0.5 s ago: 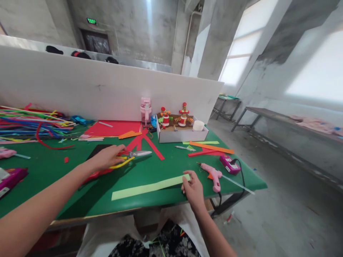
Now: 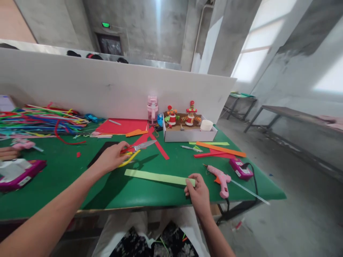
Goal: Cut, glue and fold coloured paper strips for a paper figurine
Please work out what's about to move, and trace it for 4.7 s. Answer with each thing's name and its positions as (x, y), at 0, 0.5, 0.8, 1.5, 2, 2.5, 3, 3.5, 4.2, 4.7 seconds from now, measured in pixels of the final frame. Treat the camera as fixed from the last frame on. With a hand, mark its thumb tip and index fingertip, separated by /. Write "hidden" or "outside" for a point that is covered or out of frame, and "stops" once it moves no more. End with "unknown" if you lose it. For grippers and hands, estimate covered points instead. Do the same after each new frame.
red and yellow scissors: (133, 149) (96, 157) (69, 163) stops
light green paper strip: (160, 178) (159, 178) (156, 181) (154, 182) stops
right hand: (186, 178)/(189, 178) (184, 177)/(187, 178) (184, 178)/(186, 178) (154, 205)/(159, 180) (139, 212)/(151, 184) (144, 209)/(156, 184) (169, 202)/(173, 184) (187, 201)/(192, 185) (198, 209)/(191, 204) (165, 207)/(171, 190)

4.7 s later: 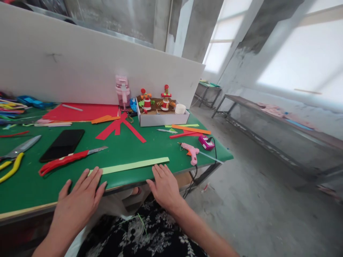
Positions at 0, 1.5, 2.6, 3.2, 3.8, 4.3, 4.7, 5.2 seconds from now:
light green paper strip: (132, 165) (132, 165) (132, 165) (138, 164) (144, 154) stops
left hand: (101, 185)/(102, 163) (101, 184)/(104, 166) (99, 183)/(102, 169) (101, 178)/(108, 178) (110, 135)/(105, 133) (121, 133)/(119, 130) (123, 133)/(122, 129) (120, 130)/(117, 129)
right hand: (145, 180)/(151, 166) (167, 185)/(164, 187) (150, 179)/(157, 161) (132, 184)/(136, 165) (131, 160)/(134, 147) (141, 140)/(146, 137) (142, 138)/(145, 135) (145, 138)/(143, 137)

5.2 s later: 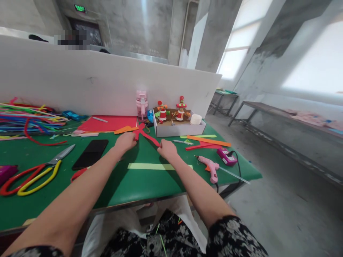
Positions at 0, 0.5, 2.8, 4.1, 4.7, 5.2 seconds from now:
light green paper strip: (160, 166) (160, 166) (161, 146) stops
red paper strip: (151, 138) (151, 180) hidden (139, 181) (142, 185) (147, 183)
red paper strip: (137, 133) (143, 179) hidden (134, 184) (140, 188) (146, 186)
left hand: (138, 141)/(135, 139) (144, 196)/(146, 202) unknown
right hand: (161, 150)/(159, 148) (159, 196)/(163, 191) (168, 144)/(166, 143) (172, 174)/(173, 175) (157, 191)/(158, 176) (169, 189)/(174, 172)

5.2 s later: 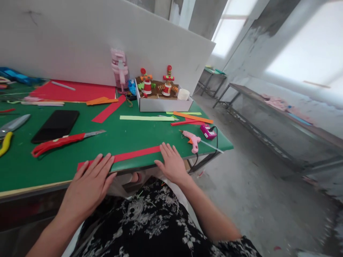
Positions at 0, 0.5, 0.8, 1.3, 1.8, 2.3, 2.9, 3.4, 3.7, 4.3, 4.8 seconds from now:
red paper strip: (131, 154) (138, 163) (141, 162) (133, 158) (139, 156) (139, 156) (136, 153) stops
red paper strip: (129, 156) (133, 170) (133, 169) (96, 209) (97, 210) (101, 204) (107, 198) (84, 188) (88, 198) (94, 198) (97, 196)
pink hot glue gun: (193, 138) (193, 138) (193, 138) (193, 138) (193, 138) (193, 138) (193, 138) (193, 140) (192, 140) (144, 139) (110, 144)
left hand: (114, 177)/(113, 157) (108, 174)/(113, 166) (108, 171)/(113, 166) (60, 192)/(78, 190) (75, 196)/(88, 188) (77, 192)/(93, 170) (80, 183)/(94, 164) (55, 174)/(64, 158) (70, 184)/(88, 163) (78, 188)/(92, 163) (83, 188)/(94, 162)
right hand: (154, 160)/(159, 145) (170, 152)/(165, 150) (166, 161)/(160, 153) (149, 161)/(145, 148) (104, 192)/(106, 166) (94, 202)/(100, 167) (174, 152)/(176, 139) (194, 144)/(196, 150) (193, 144)/(195, 148) (143, 144)/(145, 151) (111, 151)/(110, 149)

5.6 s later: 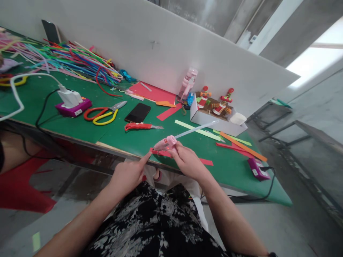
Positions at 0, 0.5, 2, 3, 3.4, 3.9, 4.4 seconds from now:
pink hot glue gun: (167, 143) (167, 143) (180, 145) (191, 148) (195, 149) (202, 152) (210, 155)
left hand: (139, 168)/(150, 151) (139, 168)/(150, 151) (137, 166)/(146, 152) (137, 166)/(145, 152) stops
right hand: (170, 148)/(166, 148) (169, 148)/(165, 149) (182, 150)/(179, 151) unknown

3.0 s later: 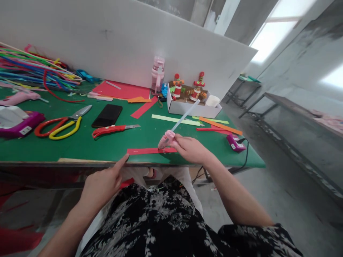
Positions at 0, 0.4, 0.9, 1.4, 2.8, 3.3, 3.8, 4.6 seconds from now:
pink hot glue gun: (168, 139) (172, 139) (179, 139) (187, 141) (203, 143) stops

